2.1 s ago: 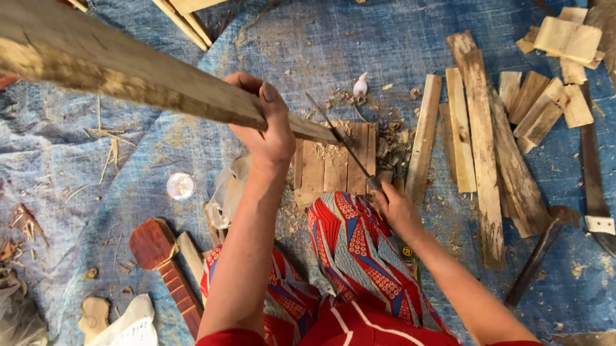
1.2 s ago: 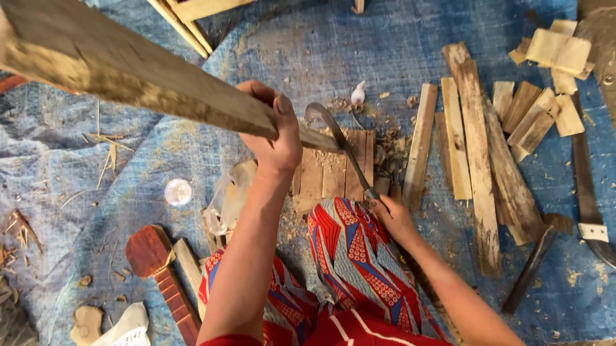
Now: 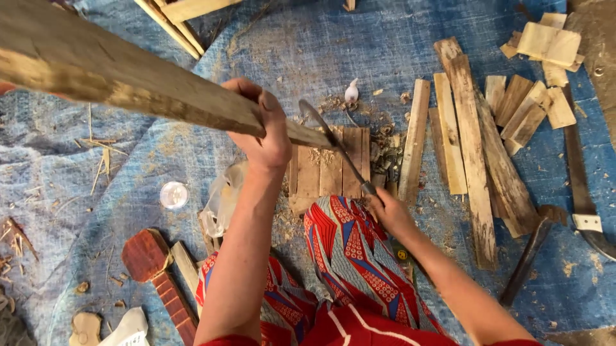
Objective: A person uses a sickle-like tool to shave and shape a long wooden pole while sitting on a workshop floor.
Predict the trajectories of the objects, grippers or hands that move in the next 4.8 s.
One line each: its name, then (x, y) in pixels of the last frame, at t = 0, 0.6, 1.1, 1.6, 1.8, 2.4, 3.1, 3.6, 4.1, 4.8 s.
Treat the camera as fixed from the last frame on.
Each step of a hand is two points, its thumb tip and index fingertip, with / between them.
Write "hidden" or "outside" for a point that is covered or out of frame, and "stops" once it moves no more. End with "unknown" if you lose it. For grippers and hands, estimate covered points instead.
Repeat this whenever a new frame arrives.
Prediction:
long wooden pole: (159, 85) (168, 84) (159, 80) (163, 87) (156, 84) (156, 86) (165, 82) (164, 72) (157, 79) (153, 72)
right hand: (366, 198)/(370, 189) (376, 195)/(380, 175) (366, 196)/(373, 191) (366, 198)/(372, 188) (366, 196)/(369, 189) (368, 198)/(371, 192) (371, 197)/(367, 194) (367, 191)/(372, 172) (363, 192)/(370, 185) (370, 192)/(370, 192)

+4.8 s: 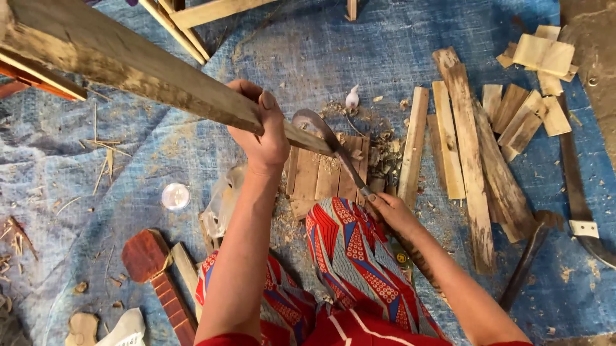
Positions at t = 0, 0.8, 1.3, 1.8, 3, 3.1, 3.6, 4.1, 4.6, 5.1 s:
long wooden pole: (162, 75) (163, 82) (162, 76) (162, 82) (152, 97) (153, 98) (156, 83) (143, 90) (150, 84) (149, 92)
sickle with long wooden handle: (363, 188) (360, 188) (359, 188) (359, 188) (355, 190) (357, 190) (357, 184) (354, 189) (377, 182) (358, 195)
left hand: (265, 94)/(259, 89) (268, 95)/(261, 91) (268, 94)/(258, 88) (266, 96)/(259, 93) (261, 103)/(253, 101) (258, 105)/(257, 107) (263, 101)/(246, 95) (254, 104)/(241, 96) (250, 98)/(243, 95) (258, 105)/(251, 102)
right hand: (369, 197)/(368, 197) (370, 198)/(367, 200) (359, 202)/(368, 193) (361, 201)/(365, 198) (365, 197)/(363, 203) (367, 196)/(365, 203) (360, 200)/(362, 195) (361, 199)/(361, 210) (380, 206)/(378, 183) (359, 210)/(365, 206)

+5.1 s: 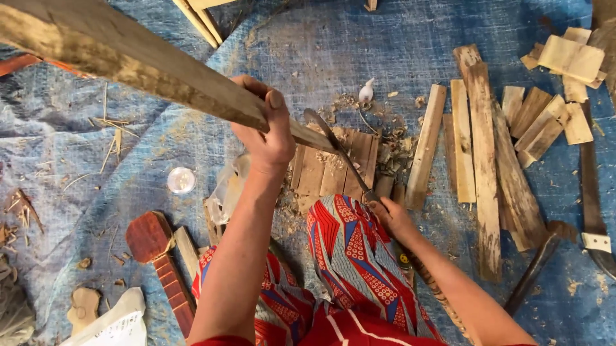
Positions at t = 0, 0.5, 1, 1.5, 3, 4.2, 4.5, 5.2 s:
long wooden pole: (166, 71) (171, 65) (174, 66) (174, 64) (199, 69) (209, 70) (219, 69) (199, 61)
left hand: (276, 93)/(269, 89) (278, 88)/(270, 86) (279, 88)/(275, 96) (280, 89)/(269, 82) (294, 98)/(271, 78) (287, 91)/(273, 75) (303, 98)/(282, 82) (290, 90)/(275, 72)
right hand: (367, 205)/(373, 201) (370, 199)/(373, 203) (370, 210)/(374, 208) (372, 205)/(373, 216) (371, 206)/(371, 209) (372, 214)/(378, 218) (377, 218)/(377, 217) (371, 215)/(382, 222)

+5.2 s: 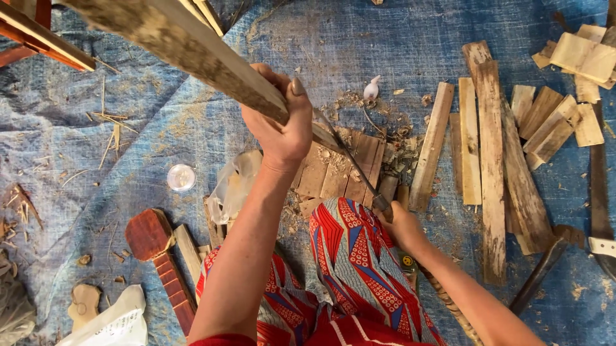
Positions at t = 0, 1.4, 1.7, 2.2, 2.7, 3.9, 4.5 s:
long wooden pole: (200, 58) (202, 55) (217, 53) (201, 58) (189, 56) (197, 52) (233, 55)
sickle with long wooden handle: (376, 195) (391, 179) (379, 191) (379, 192) (376, 188) (378, 193) (380, 194)
left hand: (294, 88)/(278, 69) (293, 84)/(290, 80) (301, 87)/(297, 83) (297, 88)/(289, 75) (297, 88)/(288, 78) (296, 84)/(273, 65) (303, 81)/(287, 65)
right hand: (374, 213)/(386, 220) (382, 203)/(392, 207) (383, 211)/(388, 211) (379, 216)/(390, 218) (383, 211)/(387, 208) (373, 219)/(377, 214) (384, 210)/(394, 207)

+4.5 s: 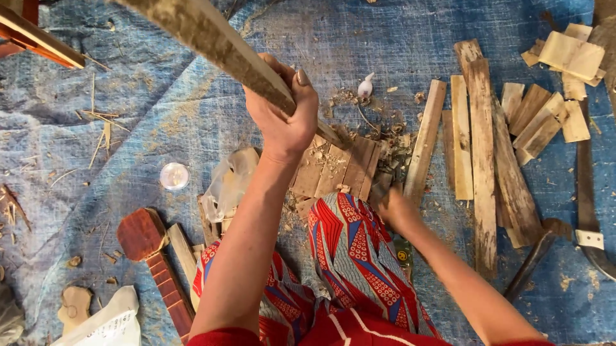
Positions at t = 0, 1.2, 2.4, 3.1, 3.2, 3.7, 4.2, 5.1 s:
long wooden pole: (226, 52) (192, 49) (178, 63) (183, 53) (177, 63) (191, 52) (201, 59) (190, 56)
sickle with long wooden handle: (374, 188) (371, 177) (371, 190) (372, 187) (372, 182) (373, 185) (372, 176) (374, 184)
left hand: (295, 77)/(280, 62) (297, 82)/(279, 69) (306, 94)/(276, 76) (293, 88)/(266, 72) (304, 95)/(269, 72) (301, 88)/(278, 70) (315, 85)/(290, 74) (296, 90)/(279, 78)
right hand: (379, 204)/(388, 201) (376, 203)/(385, 195) (370, 215)/(374, 218) (374, 207)/(384, 202) (373, 204)/(380, 199) (368, 213)/(378, 198) (374, 201)/(384, 195) (376, 211)/(380, 204)

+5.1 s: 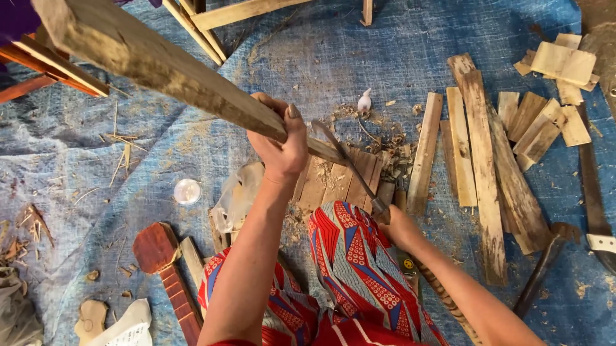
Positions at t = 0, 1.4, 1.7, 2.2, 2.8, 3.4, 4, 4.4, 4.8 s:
long wooden pole: (188, 83) (194, 70) (191, 80) (188, 83) (213, 71) (200, 79) (177, 72) (193, 91) (199, 98)
sickle with long wooden handle: (374, 199) (378, 197) (378, 201) (376, 204) (380, 193) (380, 190) (376, 197) (386, 193) (441, 192)
left hand: (290, 111)/(272, 100) (296, 107)/(280, 94) (291, 107)/(276, 95) (297, 109)/(279, 98) (298, 106)/(293, 107) (295, 107)/(280, 92) (285, 101)/(272, 92) (296, 115)/(288, 110) (279, 117)/(263, 104)
right hand: (377, 226)/(381, 219) (380, 221)/(389, 217) (380, 223)/(389, 217) (375, 229)/(376, 227) (381, 220)/(389, 218) (379, 217)/(388, 210) (376, 220)/(382, 216) (380, 220)/(389, 220) (430, 210)/(442, 208)

